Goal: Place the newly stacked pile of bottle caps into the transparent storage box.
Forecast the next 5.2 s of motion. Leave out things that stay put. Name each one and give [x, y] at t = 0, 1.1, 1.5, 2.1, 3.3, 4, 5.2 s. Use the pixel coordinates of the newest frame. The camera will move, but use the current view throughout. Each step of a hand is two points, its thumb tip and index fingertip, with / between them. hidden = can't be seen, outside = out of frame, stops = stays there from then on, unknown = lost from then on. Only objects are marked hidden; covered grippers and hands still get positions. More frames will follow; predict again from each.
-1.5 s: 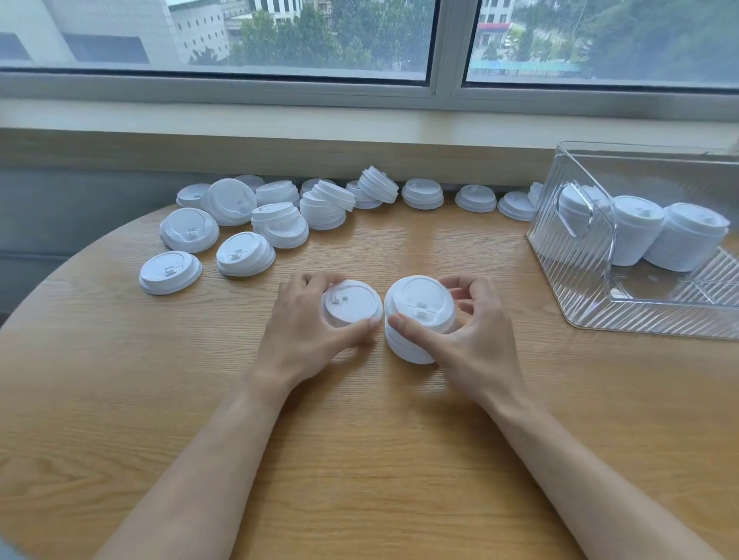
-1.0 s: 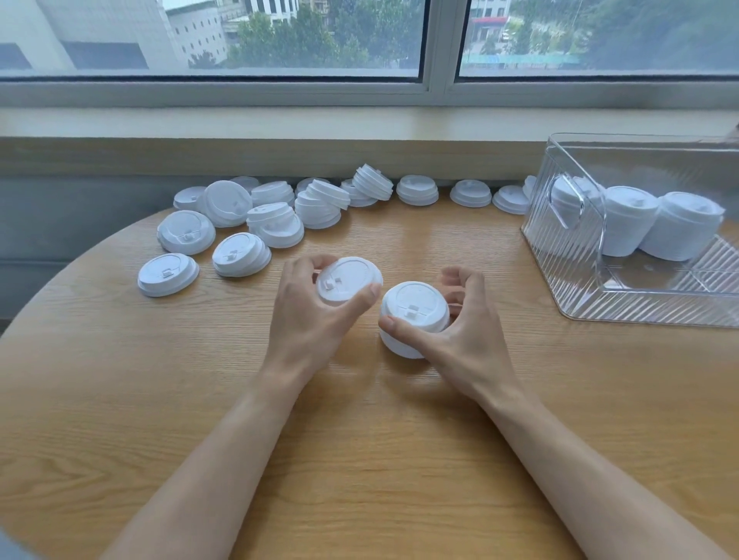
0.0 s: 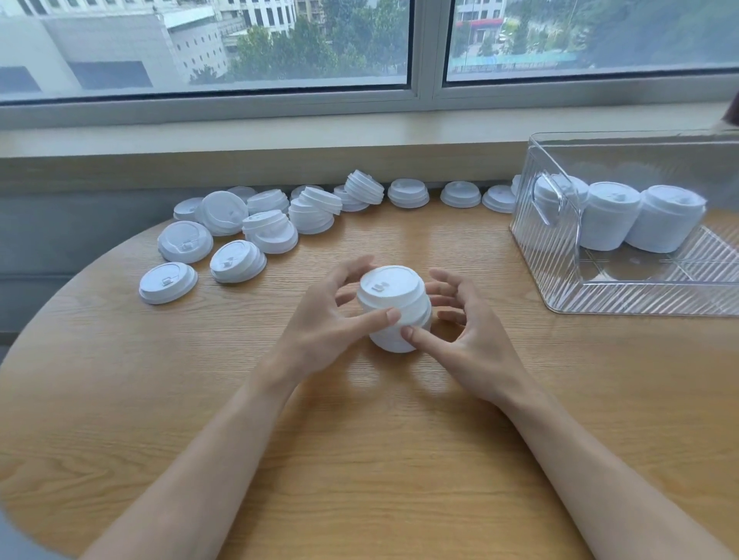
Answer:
white plastic lid: [390, 289] [396, 298] [395, 302] stops
small bunch of white lids: [364, 187] [364, 187] [364, 187] [364, 187] [370, 185] [367, 216] [340, 286]
short stack of white lids: [408, 193] [408, 193] [408, 193] [408, 193] [406, 190] [419, 228] [449, 262]
left hand: [399, 317]/[377, 261] [400, 316]/[382, 268] [396, 321]/[382, 276] [359, 293]/[354, 278] [382, 196]/[357, 166] [378, 233]/[353, 201] [360, 295]/[324, 261]
right hand: [401, 330]/[428, 271] [415, 303]/[411, 276] [410, 310]/[413, 283] [446, 280]/[443, 263] [389, 197]/[428, 182] [402, 238]/[443, 208] [445, 276]/[471, 239]

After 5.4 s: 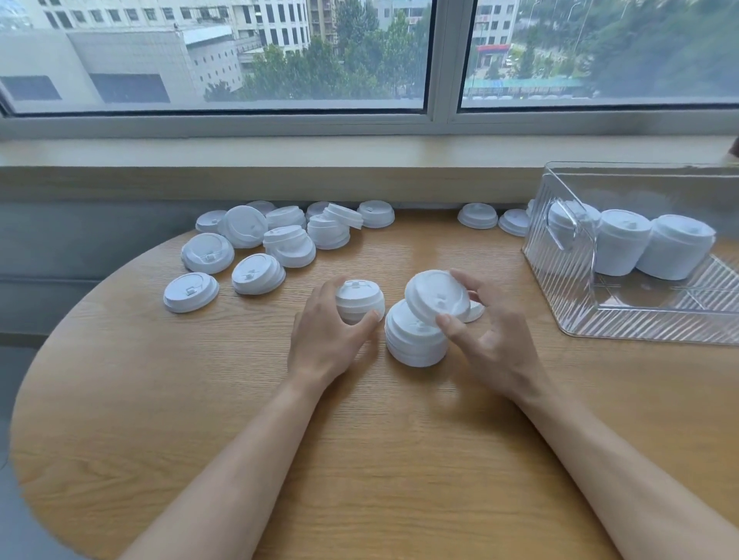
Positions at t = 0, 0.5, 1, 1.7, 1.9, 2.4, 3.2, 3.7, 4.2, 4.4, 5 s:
short stack of white lids: [439, 298] [460, 295] [459, 299] [417, 312] [424, 317] hidden hidden hidden hidden hidden hidden
left hand: [377, 307]/[344, 275] [376, 298]/[344, 276] [380, 306]/[340, 279] [371, 299]/[346, 270] [392, 316]/[381, 272] [452, 325]/[411, 273] [439, 333]/[411, 284] [414, 336]/[409, 271] [420, 336]/[415, 283] [423, 333]/[412, 290] [415, 334]/[402, 297]
right hand: [441, 316]/[446, 275] [424, 334]/[419, 291] [441, 313]/[474, 283] [421, 343]/[417, 288] [410, 348]/[419, 280] [410, 351]/[432, 279] [415, 356]/[429, 291] [416, 355]/[426, 290] [431, 325]/[431, 288] stops

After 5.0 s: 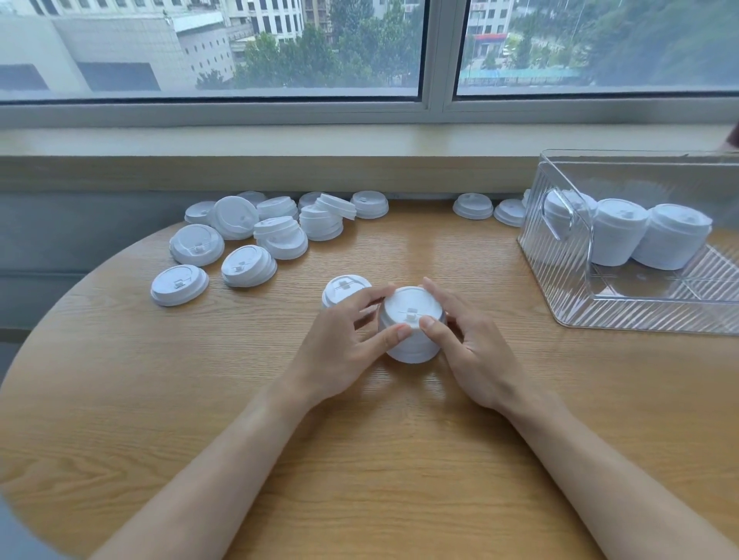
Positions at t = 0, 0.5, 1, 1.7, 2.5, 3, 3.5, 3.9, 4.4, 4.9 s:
small bunch of white lids: [346, 293] [353, 300] [368, 278] [420, 291] [386, 278] [418, 308] hidden hidden hidden hidden
left hand: [407, 327]/[395, 288] [350, 323]/[345, 269] [395, 303]/[354, 261] [418, 310]/[412, 263] [402, 296]/[370, 257] [436, 334]/[407, 280] [415, 299]/[413, 262] [423, 314]/[401, 270] [409, 310]/[400, 284] [395, 310]/[401, 292]
right hand: [422, 316]/[420, 280] [403, 350]/[424, 278] [418, 323]/[437, 268] [427, 309]/[438, 263] [463, 286]/[480, 249] [461, 291]/[473, 256] [445, 308]/[434, 273] [445, 296]/[443, 269] [432, 310]/[427, 284] [429, 322]/[426, 287]

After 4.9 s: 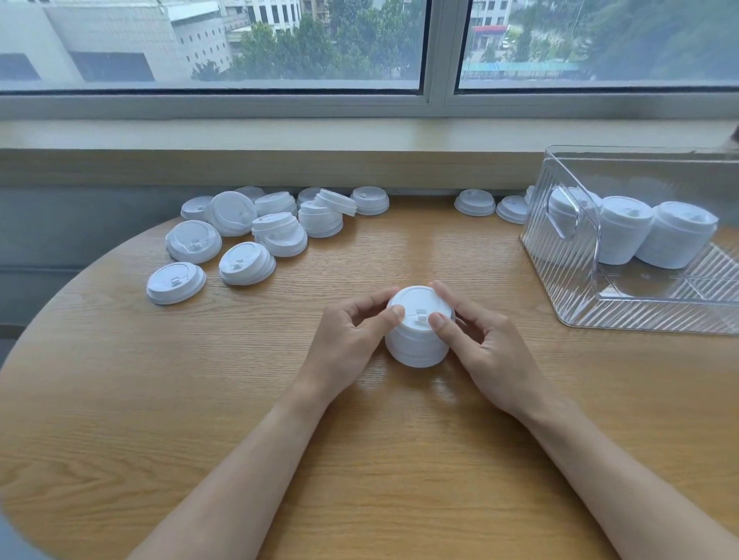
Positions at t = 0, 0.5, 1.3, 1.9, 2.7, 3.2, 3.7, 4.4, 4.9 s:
nested white lids: [369, 201] [369, 201] [369, 201] [375, 196] [385, 232] [368, 289] stops
white plastic lid: [475, 202] [475, 202] [475, 202] [469, 198] [457, 232] [459, 290] [457, 289] [443, 292] [420, 309]
left hand: [398, 309]/[404, 291] [413, 320]/[405, 288] [378, 260]/[375, 237] [386, 206]/[376, 180] [403, 240]/[369, 209] [393, 295]/[356, 259] [389, 304]/[351, 261] [392, 304]/[359, 268] [393, 301]/[357, 264]
right hand: [433, 323]/[429, 286] [435, 318]/[432, 282] [459, 253]/[471, 231] [462, 206]/[488, 185] [442, 240]/[467, 219] [454, 311]/[468, 265] [434, 299]/[488, 268] [454, 324]/[439, 271] [437, 335]/[403, 279]

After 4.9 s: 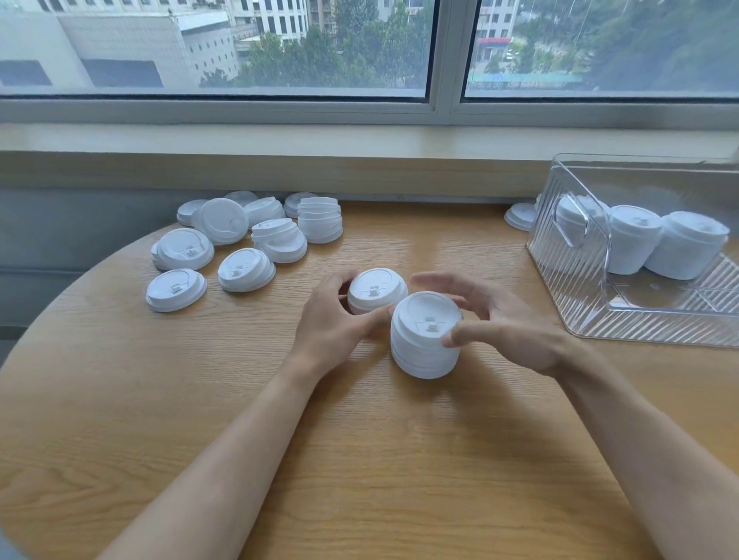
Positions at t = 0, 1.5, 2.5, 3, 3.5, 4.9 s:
tall stack of white lids: [425, 337] [425, 337] [425, 337] [428, 335] [427, 337] [500, 335]
nested white lids: [376, 292] [414, 299] [434, 311] [434, 321] [432, 325] hidden
white plastic lid: [426, 318] [447, 320] hidden hidden hidden hidden
left hand: [397, 309]/[361, 271] [434, 323]/[397, 278] [450, 328]/[416, 273] [441, 336]/[418, 292] [408, 316]/[409, 300] [425, 314]/[439, 315]
right hand: [443, 345]/[408, 287] [485, 294]/[512, 254] [470, 299]/[458, 268] [454, 316]/[445, 294] [447, 323]/[440, 295] [471, 375]/[523, 295]

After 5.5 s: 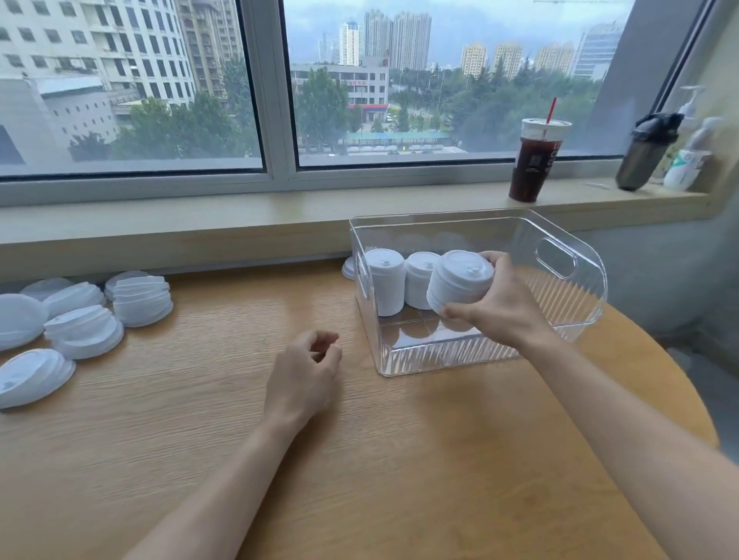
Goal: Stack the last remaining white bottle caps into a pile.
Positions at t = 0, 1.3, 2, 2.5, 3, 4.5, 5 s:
tall stack of white lids: [461, 286] [417, 311] stops
leaning pile of white lids: [32, 376] [32, 376] [32, 376] [32, 376] [33, 377] [209, 393] [212, 383]
uneven pile of white lids: [84, 333] [84, 333] [84, 333] [84, 333] [80, 331] [285, 374] [290, 369]
translucent white lid: hidden hidden [140, 282] [140, 282] [161, 270] [172, 277] [172, 277]
left hand: [335, 344]/[340, 338] [322, 352]/[330, 350] [94, 431]/[105, 404] [39, 395]/outside [44, 369]/outside [226, 406]/[186, 350] [229, 402]/[199, 357]
right hand: [442, 313]/[473, 260] [405, 337]/[413, 326] [155, 443]/[167, 402] [98, 366]/[117, 320] [46, 356]/[75, 297] [256, 406]/[296, 337] [269, 399]/[306, 349]

